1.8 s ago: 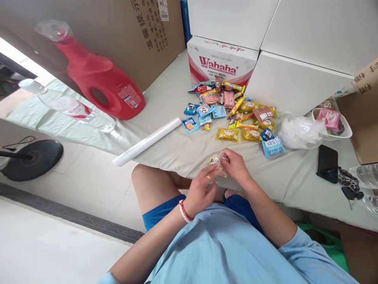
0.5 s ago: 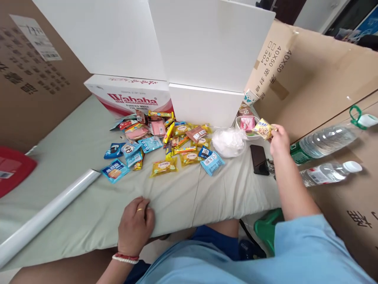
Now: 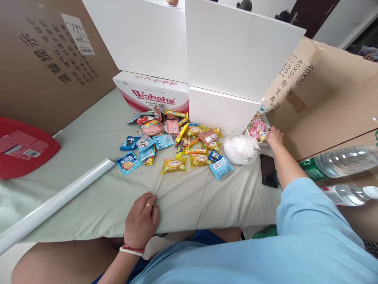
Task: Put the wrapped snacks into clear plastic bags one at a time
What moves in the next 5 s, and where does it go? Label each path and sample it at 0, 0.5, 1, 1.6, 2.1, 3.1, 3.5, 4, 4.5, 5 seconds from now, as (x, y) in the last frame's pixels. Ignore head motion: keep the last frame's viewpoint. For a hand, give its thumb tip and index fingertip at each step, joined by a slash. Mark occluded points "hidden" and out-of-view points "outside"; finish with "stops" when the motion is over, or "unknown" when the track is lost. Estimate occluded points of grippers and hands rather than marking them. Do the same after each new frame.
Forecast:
clear plastic wrap sheet: hidden hidden (262, 148) (188, 206) (180, 200) (185, 204) (186, 207) (185, 217) (181, 207) (176, 204)
left hand: (153, 205)/(158, 198) (154, 205)/(158, 198) (154, 204)/(158, 198) (181, 204)/(180, 207) (155, 201)/(155, 201) (164, 207)/(158, 201) (184, 206)/(181, 196) (178, 199)/(179, 198) (139, 195)/(138, 199) (151, 186)/(152, 198)
right hand: (267, 133)/(267, 130) (274, 127)/(273, 125) (262, 137)/(263, 138) (193, 202)/(194, 199) (203, 210)/(200, 210) (197, 196)/(200, 196) (187, 209)/(191, 207) (196, 206)/(197, 206) (217, 187)/(219, 190) (161, 227)/(157, 217)

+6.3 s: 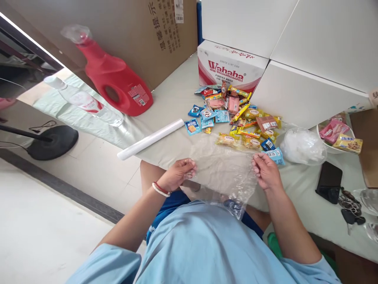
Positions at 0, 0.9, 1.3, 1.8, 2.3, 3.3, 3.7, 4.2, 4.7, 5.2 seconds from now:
clear plastic wrap sheet: (224, 175) (224, 170) (226, 169) (220, 168) (218, 172) (214, 169) stops
dark blue cookie packet: (196, 110) (196, 110) (196, 110) (196, 110) (196, 110) (192, 109) (216, 163) (224, 164) (219, 167) (219, 167)
right hand: (251, 156)/(254, 158) (245, 163)/(247, 158) (252, 166)/(250, 157) (238, 202)/(228, 198) (220, 131)/(214, 125) (187, 110)/(189, 109) (214, 155)/(215, 155) (222, 168)/(216, 158) (224, 142)/(223, 139) (222, 92)/(226, 89)

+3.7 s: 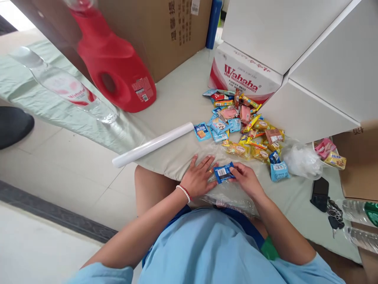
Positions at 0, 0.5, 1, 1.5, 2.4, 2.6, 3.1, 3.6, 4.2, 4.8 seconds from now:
clear plastic wrap sheet: (227, 181) (227, 181) (227, 181) (227, 181) (227, 181) (227, 181) (227, 182) (233, 174) (235, 171) (231, 170)
red-brown snack packet: (237, 97) (237, 97) (237, 97) (237, 98) (231, 175) (229, 175) (232, 176) (232, 176) (233, 173) (230, 169)
left hand: (218, 184)/(219, 167) (219, 187)/(218, 162) (219, 186)/(218, 162) (218, 185)/(217, 162) (219, 185)/(219, 162) (220, 185)/(219, 162) (190, 194)/(211, 181) (205, 167)/(204, 171) (229, 187)/(236, 180) (225, 169)/(230, 160)
right hand: (230, 168)/(228, 166) (233, 180)/(227, 168) (239, 154)/(235, 150) (235, 100)/(238, 98) (234, 181)/(230, 171) (232, 182)/(228, 171) (247, 206)/(239, 200) (258, 175)/(254, 177) (245, 154)/(244, 144) (230, 152)/(228, 151)

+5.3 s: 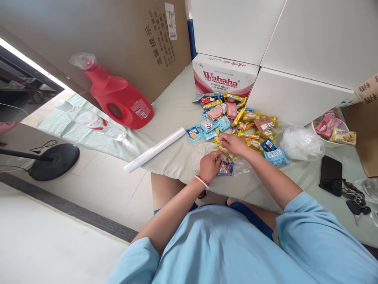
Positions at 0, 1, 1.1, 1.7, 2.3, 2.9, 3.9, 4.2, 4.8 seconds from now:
clear plastic wrap sheet: (224, 163) (220, 166) (220, 167) (217, 168) (228, 168) (214, 164) (252, 169) (354, 146) (337, 123)
dark blue cookie packet: (226, 169) (225, 167) (224, 167) (223, 166) (229, 169) hidden (250, 169) (353, 146) (337, 123)
red-brown snack packet: (224, 164) (217, 166) (217, 166) (215, 168) (218, 165) (213, 164) (259, 173) hidden hidden
left hand: (219, 158)/(223, 154) (217, 162)/(209, 150) (214, 167)/(213, 155) (193, 158)/(192, 159) (225, 181)/(226, 169) (220, 182)/(223, 175) (225, 180)/(232, 171) (210, 164)/(211, 162) (210, 165)/(211, 162)
right hand: (222, 143)/(220, 144) (220, 174)/(212, 174) (220, 175)/(210, 174) (219, 176)/(209, 177) (242, 165)/(237, 163) (220, 161)/(219, 164) (260, 173)/(258, 166) (362, 150)/(361, 154) (342, 119)/(349, 118)

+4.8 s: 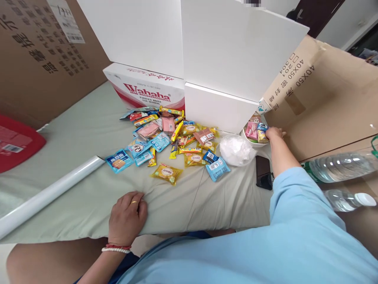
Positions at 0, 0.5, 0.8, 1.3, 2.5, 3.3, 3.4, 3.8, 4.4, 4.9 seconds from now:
clear plastic wrap sheet: hidden hidden (253, 157) (200, 198) (172, 220) (167, 219) (166, 220) (173, 216) (181, 210) (172, 228)
left hand: (143, 200)/(145, 195) (143, 200)/(145, 195) (143, 200)/(146, 196) (191, 216)/(189, 202) (162, 210)/(166, 205) (145, 214)/(147, 216) (144, 213)/(147, 216) (158, 222)/(159, 207) (166, 206)/(167, 205) (160, 218)/(164, 219)
right hand: (264, 124)/(268, 123) (279, 133)/(274, 130) (252, 157)/(253, 158) (207, 205)/(208, 198) (176, 219)/(181, 217) (183, 215)/(181, 200) (180, 217)/(176, 211) (185, 201)/(188, 202) (194, 203)/(191, 204) (186, 208)/(184, 202)

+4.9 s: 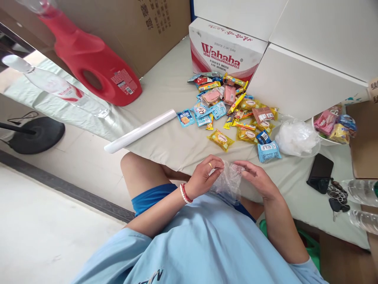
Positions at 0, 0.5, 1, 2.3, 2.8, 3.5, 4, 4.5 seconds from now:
clear plastic wrap sheet: (228, 180) (227, 171) (230, 157) (239, 190) (233, 178) (217, 166) (216, 163) (228, 170)
left hand: (223, 168)/(223, 171) (187, 143)/(186, 147) (207, 158)/(206, 159) (216, 160)/(215, 157) (221, 167)/(222, 169) (183, 173)/(187, 161) (201, 184)/(209, 182) (198, 176)/(194, 182)
right hand: (243, 170)/(235, 166) (253, 166)/(252, 169) (255, 158)/(256, 149) (240, 191)/(236, 189) (242, 184)/(236, 181) (233, 165)/(236, 157) (229, 167)/(226, 168) (237, 171)/(232, 170)

